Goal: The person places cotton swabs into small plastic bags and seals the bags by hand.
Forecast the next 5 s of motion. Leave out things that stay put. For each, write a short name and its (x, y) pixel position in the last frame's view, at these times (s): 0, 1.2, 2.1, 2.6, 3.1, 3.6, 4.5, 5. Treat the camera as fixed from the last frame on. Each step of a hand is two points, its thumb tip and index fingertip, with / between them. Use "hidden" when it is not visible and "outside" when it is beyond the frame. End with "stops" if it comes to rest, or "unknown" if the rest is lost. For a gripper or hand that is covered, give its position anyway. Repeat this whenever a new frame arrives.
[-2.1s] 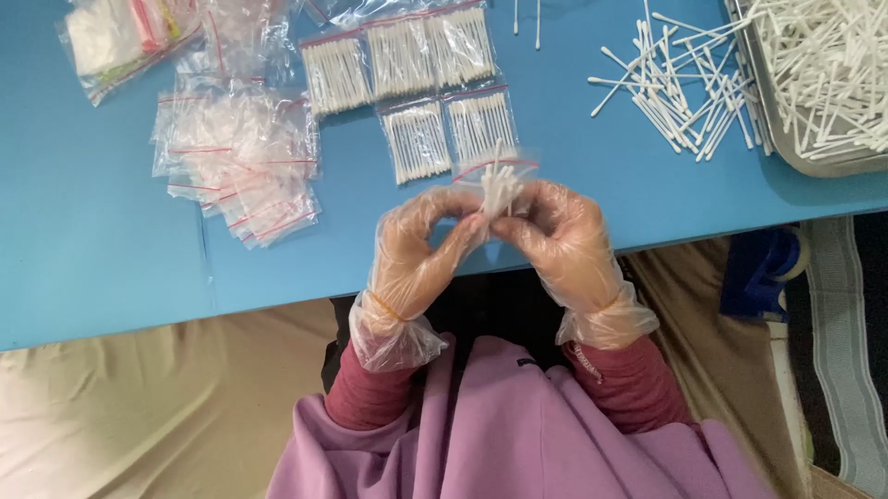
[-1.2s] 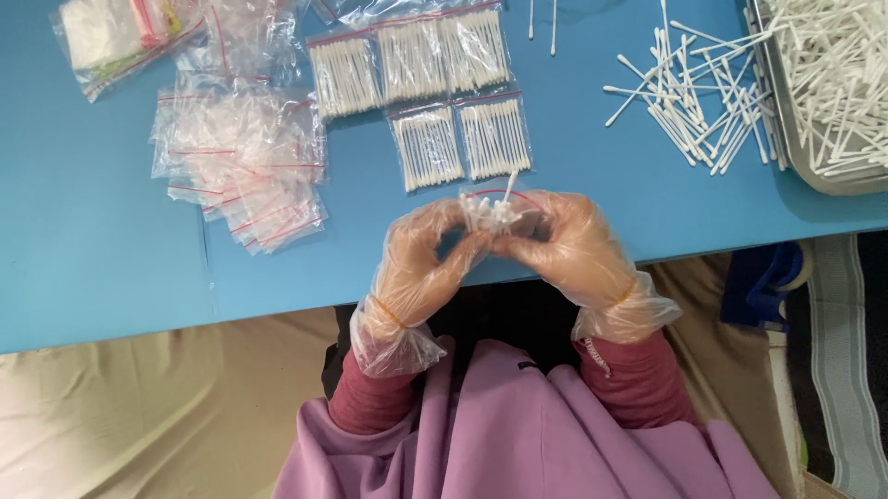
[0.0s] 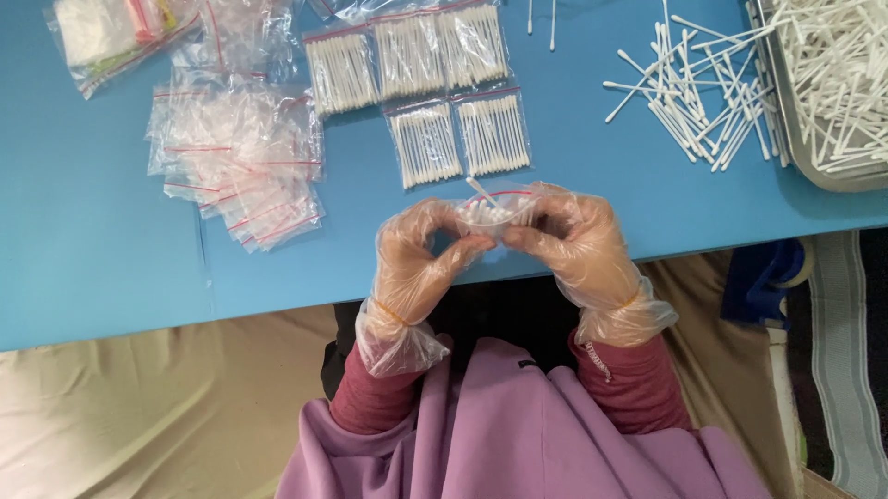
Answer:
small zip bag of cotton swabs: (494, 213) (498, 216) (519, 199) (531, 216) (534, 220) (533, 219) (515, 239) (518, 217)
left hand: (497, 238)/(472, 238) (491, 215)/(489, 226) (500, 226)/(489, 232) (500, 237)/(487, 245) (499, 233)/(490, 234) (503, 241)/(494, 239) (514, 272)/(492, 274) (494, 234)/(484, 239)
right hand: (484, 233)/(504, 234) (519, 184)/(519, 184) (491, 216)/(504, 218) (491, 248)/(501, 238) (482, 254)/(501, 233) (485, 252)/(502, 197) (491, 283)/(490, 224) (496, 235)/(509, 218)

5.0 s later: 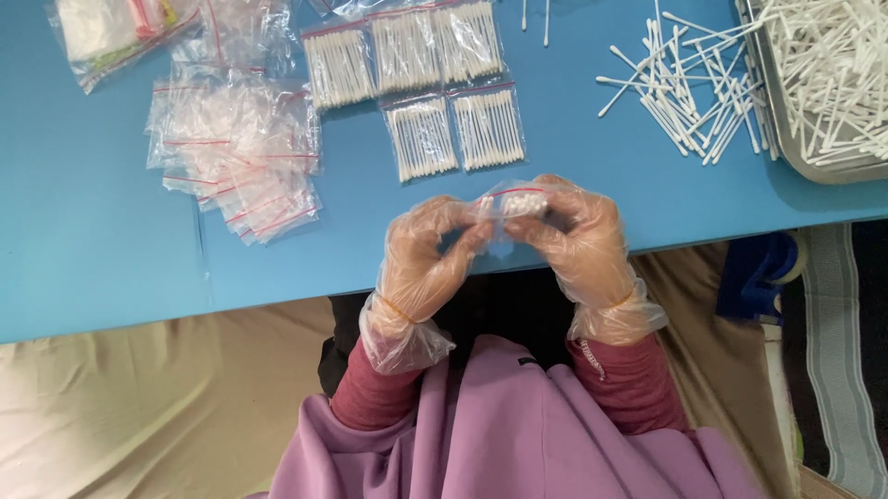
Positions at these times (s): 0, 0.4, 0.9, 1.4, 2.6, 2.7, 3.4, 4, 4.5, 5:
small zip bag of cotton swabs: (515, 208) (508, 218) (493, 237) (507, 209) (516, 257) (515, 261) (503, 254) (517, 233) (519, 222) (514, 223)
left hand: (491, 224)/(481, 230) (506, 229)/(494, 226) (505, 239)/(491, 226) (519, 225)/(510, 232) (504, 243)/(517, 249) (516, 245)/(521, 251) (511, 225)/(521, 235) (508, 233)/(506, 225) (493, 221)/(492, 214) (502, 221)/(500, 220)
right hand: (493, 226)/(506, 210) (490, 228)/(512, 224) (490, 246)/(512, 238) (514, 217)/(527, 200) (524, 235)/(520, 219) (520, 235)/(510, 219) (516, 233)/(500, 225) (539, 222)/(536, 230) (559, 200)/(570, 215) (540, 206)/(561, 219)

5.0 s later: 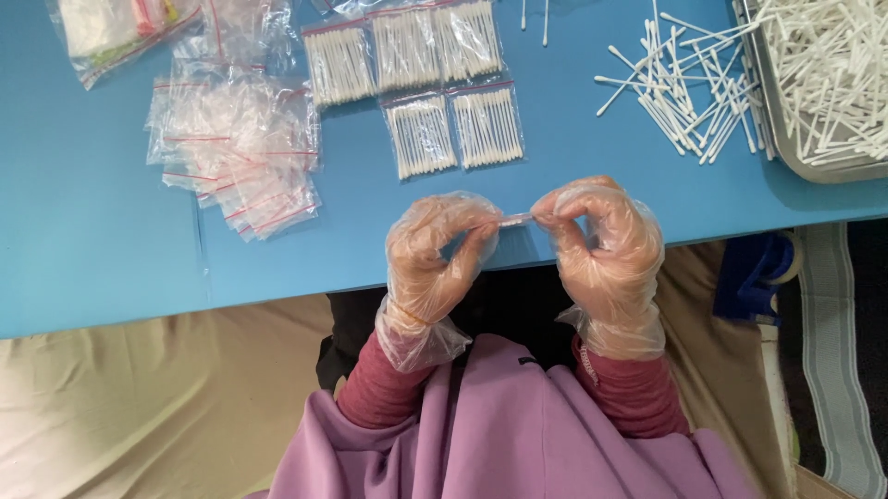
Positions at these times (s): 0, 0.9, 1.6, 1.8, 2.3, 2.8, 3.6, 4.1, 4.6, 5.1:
small zip bag of cotton swabs: (513, 222) (512, 212) (522, 215) (523, 215) (524, 209) (520, 203) (538, 179) (487, 118) (485, 124) (484, 129)
left hand: (501, 219)/(500, 218) (506, 208)/(509, 205) (522, 209)/(526, 208) (522, 212)/(527, 217) (521, 201)/(528, 208) (528, 193)/(531, 202) (512, 207)/(496, 224) (473, 156)/(463, 174) (477, 140)/(466, 164) (632, 128)/(617, 115)
right hand: (539, 204)/(560, 218) (512, 207)/(536, 186) (547, 211)/(528, 206) (550, 209)/(528, 206) (552, 199)/(533, 200) (551, 196)/(535, 188) (544, 183)/(595, 144) (505, 112)/(520, 71) (510, 122)/(518, 109) (610, 138)/(630, 92)

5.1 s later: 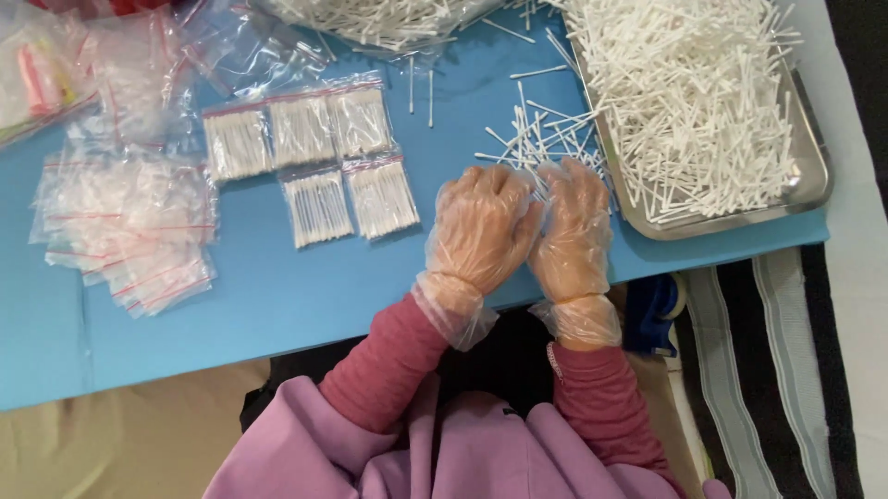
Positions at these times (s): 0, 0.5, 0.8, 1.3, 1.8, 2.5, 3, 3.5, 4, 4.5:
small pile of loose cotton swabs: (541, 150) (572, 157) (570, 169) (592, 180) (592, 186) (574, 179) stops
white cotton swab: hidden hidden hidden hidden hidden hidden hidden (520, 235) (530, 260) (530, 260)
left hand: (537, 208)/(526, 194) (571, 139)/(556, 94) (547, 154)/(563, 135) (558, 181)/(565, 164) (536, 214)/(547, 196) (530, 241)/(535, 244) (537, 237)/(541, 240) (526, 265)/(515, 274) (524, 252)/(511, 243) (510, 209)/(518, 206)
right hand: (526, 210)/(541, 174) (532, 213)/(572, 159) (537, 215)/(568, 164) (553, 215)/(553, 191) (598, 213)/(597, 210) (625, 242)/(620, 240) (581, 251)/(580, 240) (524, 257)/(525, 249) (556, 232)/(551, 230) (541, 222)/(545, 221)

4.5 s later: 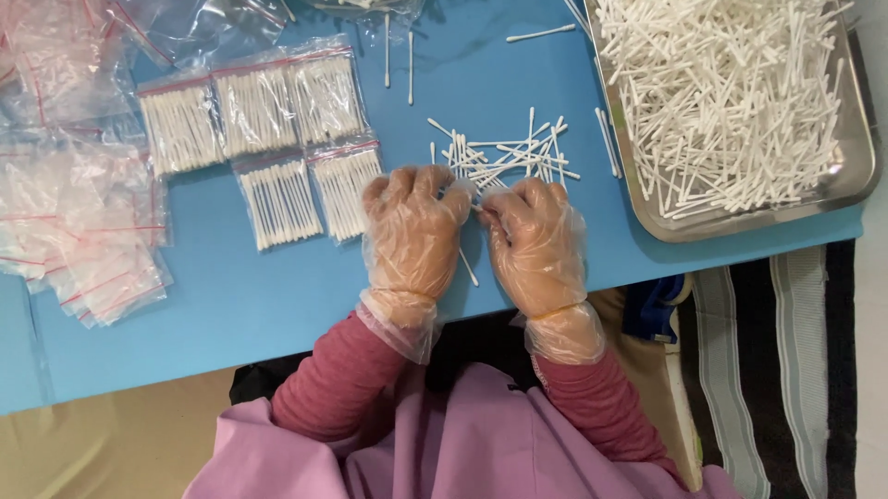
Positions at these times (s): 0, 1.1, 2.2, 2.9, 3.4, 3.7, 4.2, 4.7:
white cotton swab: (479, 209) (483, 230) (475, 261) (475, 261) hidden hidden hidden hidden
white cotton swab: hidden hidden (499, 213) (473, 239) hidden hidden hidden hidden
white cotton swab: hidden hidden hidden hidden hidden hidden (537, 223) (547, 248)
left hand: (453, 201)/(461, 197) (472, 262)/(468, 256) (466, 210)/(480, 205) (452, 252)/(442, 236) (471, 234)/(472, 231) (506, 218)/(514, 215) (513, 214)/(516, 212) (519, 252)/(514, 264)
right hand: (487, 212)/(490, 212) (475, 243)/(478, 244) (521, 229)/(520, 227) (465, 246)/(471, 238) (548, 224)/(550, 221) (538, 231)/(547, 228) (546, 229)/(551, 233) (545, 239)/(541, 244)

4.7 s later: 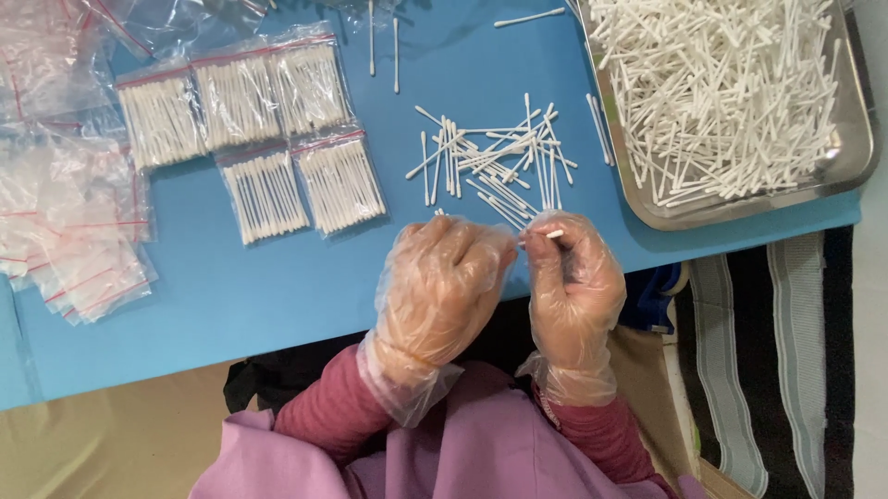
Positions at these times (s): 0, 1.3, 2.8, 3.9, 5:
left hand: (508, 242)/(503, 255) (513, 216)/(511, 224) (507, 227)/(514, 228) (537, 206)/(540, 207) (499, 241)/(493, 236)
right hand: (534, 229)/(531, 234) (543, 229)/(545, 237) (547, 232)/(545, 238) (561, 212)/(554, 213) (496, 243)/(492, 241)

